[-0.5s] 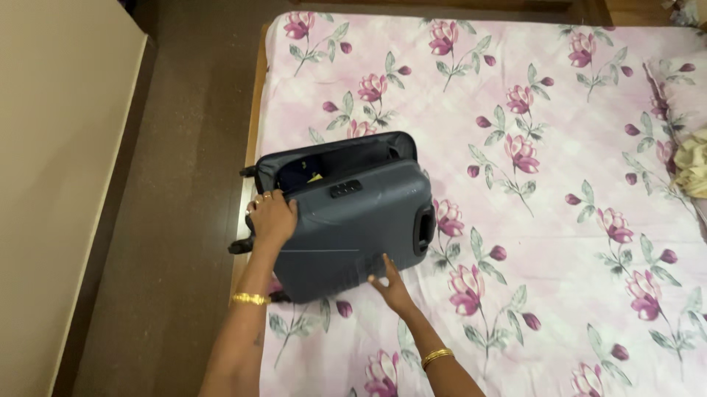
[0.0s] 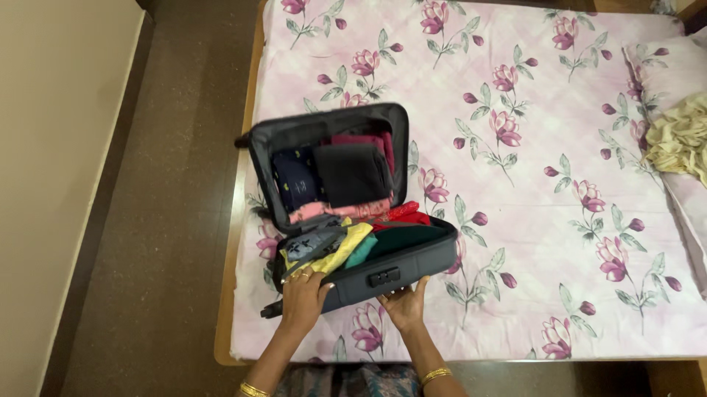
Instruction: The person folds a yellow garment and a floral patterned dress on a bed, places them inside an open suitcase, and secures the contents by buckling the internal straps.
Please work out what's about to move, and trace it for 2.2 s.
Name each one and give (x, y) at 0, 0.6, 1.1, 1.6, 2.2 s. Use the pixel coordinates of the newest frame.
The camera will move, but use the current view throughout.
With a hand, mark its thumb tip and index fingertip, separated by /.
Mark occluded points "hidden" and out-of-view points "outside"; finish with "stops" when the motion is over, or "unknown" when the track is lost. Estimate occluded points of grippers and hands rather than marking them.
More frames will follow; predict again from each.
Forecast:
left hand: (331, 285)/(324, 275) (342, 329)/(345, 316) (342, 338)/(337, 307) (369, 272)/(337, 233) (370, 277)/(338, 239)
right hand: (429, 275)/(394, 268) (421, 302)/(418, 305) (393, 328)/(397, 296) (385, 269)/(386, 244) (362, 207)/(374, 185)

